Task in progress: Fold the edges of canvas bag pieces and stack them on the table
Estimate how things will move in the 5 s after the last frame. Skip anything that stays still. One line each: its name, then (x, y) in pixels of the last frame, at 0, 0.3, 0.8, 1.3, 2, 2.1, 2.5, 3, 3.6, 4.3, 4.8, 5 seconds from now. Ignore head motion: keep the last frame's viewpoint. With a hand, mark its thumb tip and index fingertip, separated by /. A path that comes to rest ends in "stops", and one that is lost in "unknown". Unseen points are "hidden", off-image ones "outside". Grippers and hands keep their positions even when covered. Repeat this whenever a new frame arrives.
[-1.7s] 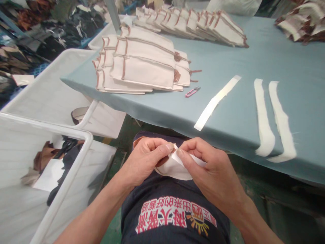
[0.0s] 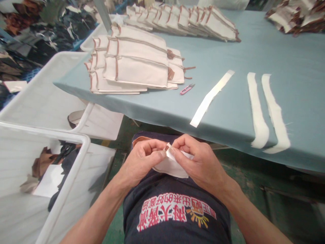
cream canvas bag piece with brown lining: (170, 163) (166, 159) (160, 156) (165, 164) (166, 162) (169, 165) (168, 165) (174, 177) (187, 178) (187, 173) (185, 170) (185, 168)
left hand: (169, 154)/(170, 153) (170, 154)/(172, 153) (162, 160)/(166, 163) (165, 162)/(167, 165) (168, 162)/(170, 167) (168, 163)/(169, 168) (168, 165)/(172, 168) (166, 164)/(169, 162) (175, 161)/(183, 159) (177, 155)/(183, 150) (169, 154)/(178, 157) (166, 154)/(177, 157)
right hand: (172, 149)/(174, 152) (172, 149)/(173, 152) (171, 151)/(173, 155) (172, 155)/(172, 157) (175, 156)/(177, 159) (171, 159)/(174, 160) (175, 147)/(171, 147) (198, 188)/(198, 190) (186, 166)/(196, 167) (185, 156)/(190, 159) (183, 154)/(189, 158) (185, 156)/(193, 158)

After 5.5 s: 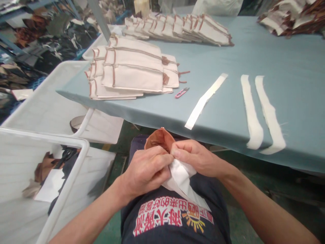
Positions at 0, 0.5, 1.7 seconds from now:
left hand: (163, 163)/(174, 164) (170, 163)/(163, 179) (165, 181)/(157, 199)
right hand: (168, 152)/(181, 162) (181, 165)/(190, 179) (181, 152)/(185, 163)

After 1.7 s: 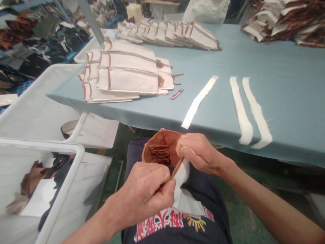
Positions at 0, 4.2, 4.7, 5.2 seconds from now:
cream canvas bag piece with brown lining: (172, 169) hidden (33, 120) hidden

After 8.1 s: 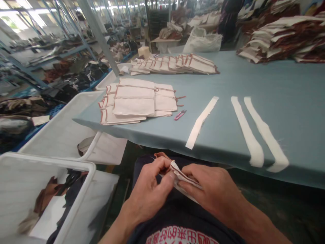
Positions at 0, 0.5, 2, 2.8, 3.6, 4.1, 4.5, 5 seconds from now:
cream canvas bag piece with brown lining: (178, 180) (175, 194) (170, 185) (168, 202) (171, 211) (174, 209) (175, 212) (178, 211)
left hand: (173, 173)/(177, 181) (173, 193)/(178, 202) (171, 175)/(174, 187) (159, 182)/(159, 190) (160, 192)/(162, 192) (159, 194)/(170, 190) (160, 194)/(170, 192) (164, 186)/(168, 196)
right hand: (178, 178)/(185, 184) (175, 194)/(185, 195) (186, 190)/(177, 180) (154, 177)/(168, 189) (160, 176)/(174, 190) (162, 179)/(177, 199) (165, 179)/(176, 194) (171, 181)/(185, 195)

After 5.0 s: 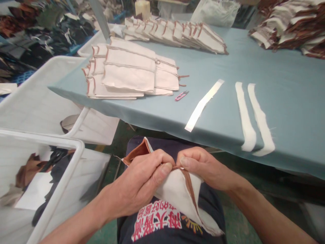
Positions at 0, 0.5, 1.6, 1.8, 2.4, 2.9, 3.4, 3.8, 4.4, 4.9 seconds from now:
cream canvas bag piece with brown lining: (175, 188) (179, 182) (174, 183) (174, 184) (176, 182) (176, 184) (180, 183) (181, 181) (180, 178) (177, 181)
left hand: (168, 166)/(172, 176) (175, 166)/(178, 166) (162, 167)/(165, 168) (167, 167)/(168, 169) (163, 166)/(165, 173) (171, 174)/(171, 176) (172, 174)/(174, 181) (173, 171)/(175, 173) (173, 174)/(178, 174) (170, 177)/(176, 176)
right hand: (179, 160)/(188, 175) (180, 162)/(188, 173) (174, 169)/(179, 175) (174, 170)/(179, 177) (175, 170)/(178, 176) (180, 176)/(182, 180) (186, 178)/(189, 183) (184, 176)/(187, 180) (185, 173)/(186, 178) (178, 174)/(182, 176)

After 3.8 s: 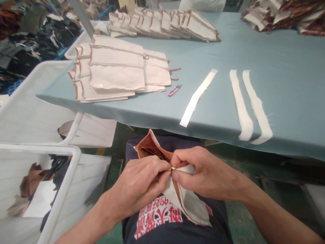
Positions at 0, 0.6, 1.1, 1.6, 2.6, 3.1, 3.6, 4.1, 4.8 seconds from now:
cream canvas bag piece with brown lining: (174, 180) (174, 177) (171, 180) (170, 187) (164, 195) (173, 197) (187, 185) (189, 186) (179, 170)
left hand: (165, 170)/(168, 173) (165, 174)/(171, 174) (163, 178)/(170, 175) (163, 178)/(164, 188) (159, 177)/(147, 180) (171, 182)/(153, 193) (192, 187)/(179, 197) (193, 180)/(173, 184) (160, 174)/(166, 178)
right hand: (178, 175)/(180, 178) (179, 171)/(180, 177) (171, 173)/(175, 175) (178, 179)/(178, 183) (160, 178)/(172, 181) (174, 181)/(177, 189) (192, 176)/(191, 182) (185, 182)/(205, 189) (197, 144)/(198, 155)

